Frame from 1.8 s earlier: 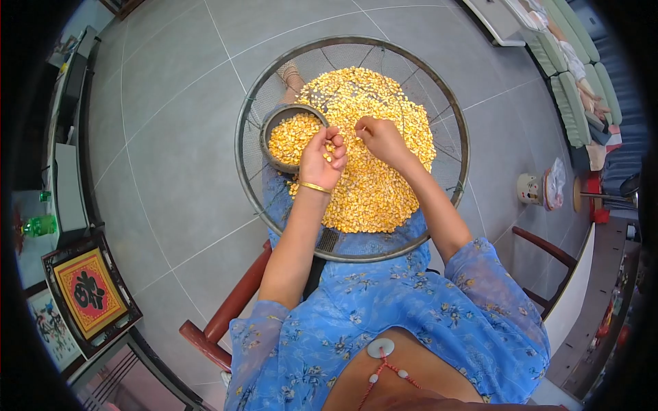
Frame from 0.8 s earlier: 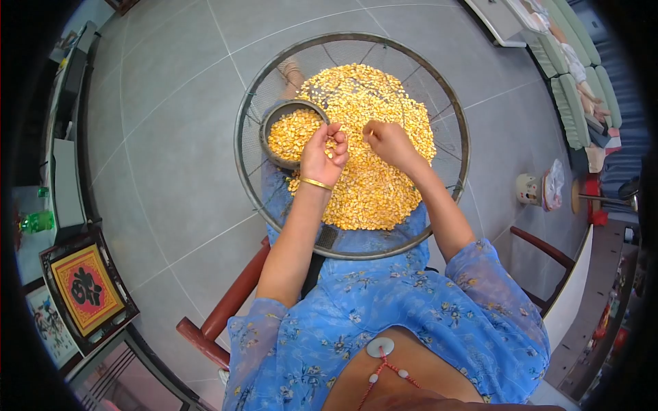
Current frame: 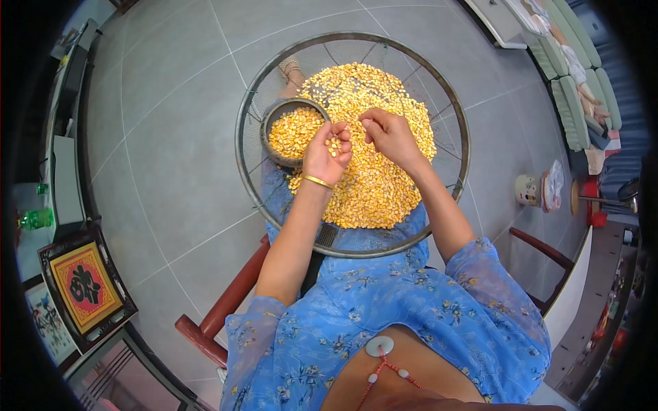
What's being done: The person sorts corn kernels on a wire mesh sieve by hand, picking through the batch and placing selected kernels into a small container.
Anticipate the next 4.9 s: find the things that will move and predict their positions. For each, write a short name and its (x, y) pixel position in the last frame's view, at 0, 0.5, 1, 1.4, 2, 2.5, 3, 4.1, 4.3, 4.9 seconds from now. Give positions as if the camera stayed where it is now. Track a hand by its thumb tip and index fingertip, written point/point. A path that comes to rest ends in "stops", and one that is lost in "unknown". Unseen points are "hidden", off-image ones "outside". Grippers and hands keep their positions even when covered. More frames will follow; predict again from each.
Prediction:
right hand: (362, 127)/(359, 127) (362, 143)/(365, 142) (369, 133)/(369, 135) (353, 136)/(355, 135) (360, 128)/(362, 123) (346, 161)/(351, 160) (369, 144)/(368, 141) (366, 154)/(364, 154) (366, 142)/(366, 142) (342, 146)/(338, 136)

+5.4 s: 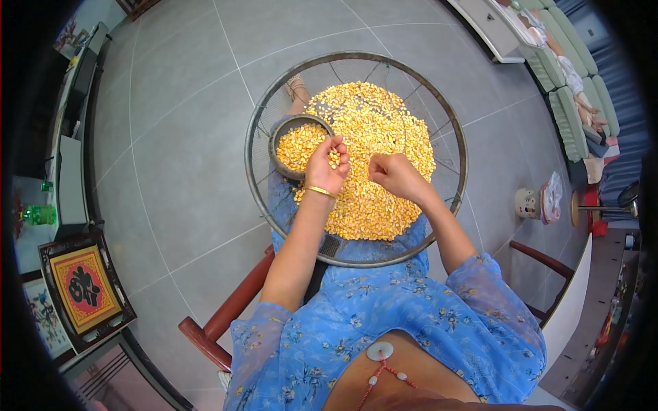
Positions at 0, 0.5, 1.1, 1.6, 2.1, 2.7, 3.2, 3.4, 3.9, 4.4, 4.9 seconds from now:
left hand: (329, 138)/(339, 140) (328, 139)/(336, 140) (335, 138)/(347, 141) (338, 140)/(347, 143) (343, 144)/(349, 141) (338, 139)/(349, 141) (336, 141)/(343, 138) (341, 141)/(349, 141) (334, 137)/(347, 140) (337, 138)/(353, 142) (346, 143)/(354, 146)
right hand: (373, 175)/(374, 172) (357, 184)/(361, 181) (355, 156)/(353, 151) (364, 155)/(365, 158) (364, 176)/(369, 175) (363, 153)/(364, 152) (363, 185)/(367, 184) (369, 161)/(371, 162) (367, 190)/(373, 188) (373, 172)/(377, 172) (367, 162)/(367, 159)

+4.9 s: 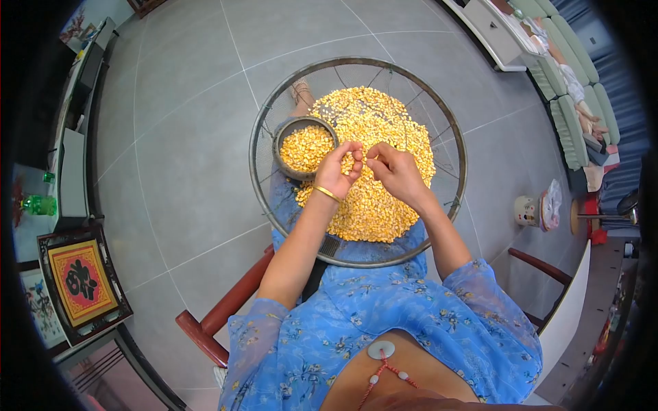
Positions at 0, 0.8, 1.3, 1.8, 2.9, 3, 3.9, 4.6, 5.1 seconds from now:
handful of yellow corn kernels: (347, 163) (341, 164) (347, 165) (333, 163) (320, 156) (320, 156) (342, 161) stops
left hand: (348, 144)/(357, 148) (342, 142)/(351, 143) (343, 142)/(355, 147) (334, 141)/(341, 139) (317, 136)/(322, 134) (318, 136)/(322, 134) (337, 141)/(347, 143) stops
right hand: (369, 163)/(369, 160) (362, 191)/(366, 192) (364, 142)/(361, 143) (357, 162)/(359, 163) (349, 158)/(349, 158) (355, 163)/(355, 164) (356, 146)/(353, 145) (370, 151)/(372, 150) (402, 153)/(403, 152)

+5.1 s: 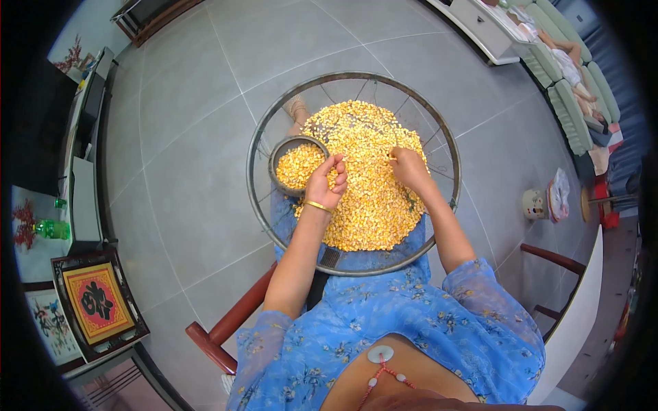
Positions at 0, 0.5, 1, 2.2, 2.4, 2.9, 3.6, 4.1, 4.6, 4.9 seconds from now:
handful of yellow corn kernels: (333, 177) (331, 178) (329, 175) (359, 194) (358, 193) stops
left hand: (330, 157)/(339, 158) (329, 158)/(336, 158) (324, 155)/(332, 153) (357, 174)/(366, 177) stops
right hand: (392, 161)/(393, 160) (368, 198)/(364, 189) (370, 215)/(361, 205) (387, 172)/(385, 164) (397, 163)/(393, 160) (400, 164)/(399, 166) (385, 169)/(385, 169) (397, 165)/(395, 165) (387, 163)/(386, 160) (395, 187)/(392, 185)

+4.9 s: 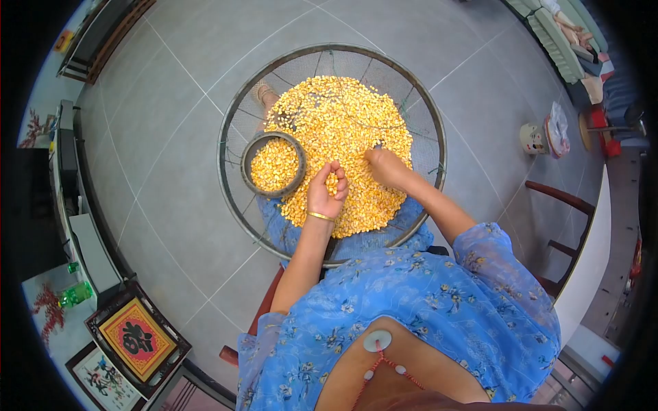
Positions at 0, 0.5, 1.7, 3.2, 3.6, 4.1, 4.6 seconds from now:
handful of yellow corn kernels: (332, 182) (331, 182) (328, 182) (326, 182) stops
left hand: (326, 164)/(335, 165) (326, 164)/(333, 165) (322, 164)/(330, 165) (319, 163)/(328, 164) (312, 163)/(321, 163) (309, 163)/(317, 163) (313, 163)/(325, 162)
right hand: (376, 162)/(374, 160) (366, 147)/(366, 144) (359, 150)/(359, 148) (391, 159)/(390, 153) (347, 196)/(341, 183) (358, 173)/(361, 170) (333, 160)/(332, 154)

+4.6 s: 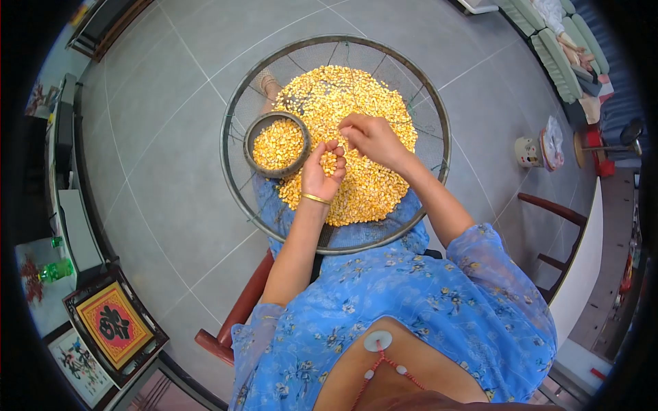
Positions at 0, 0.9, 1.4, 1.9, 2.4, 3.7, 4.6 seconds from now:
handful of yellow corn kernels: (328, 162) (326, 161) (287, 152) hidden hidden hidden hidden
left hand: (321, 142)/(333, 142) (317, 141)/(328, 142) (275, 129)/(286, 126) (293, 142)/(288, 136) (354, 167)/(351, 163) (338, 150)/(342, 144) (343, 150)/(340, 153)
right hand: (344, 137)/(343, 132) (344, 144)/(343, 142) (348, 157)/(350, 156) (357, 138)/(355, 133) (365, 122)/(362, 120) (355, 136)/(358, 137) (352, 165)/(352, 161)

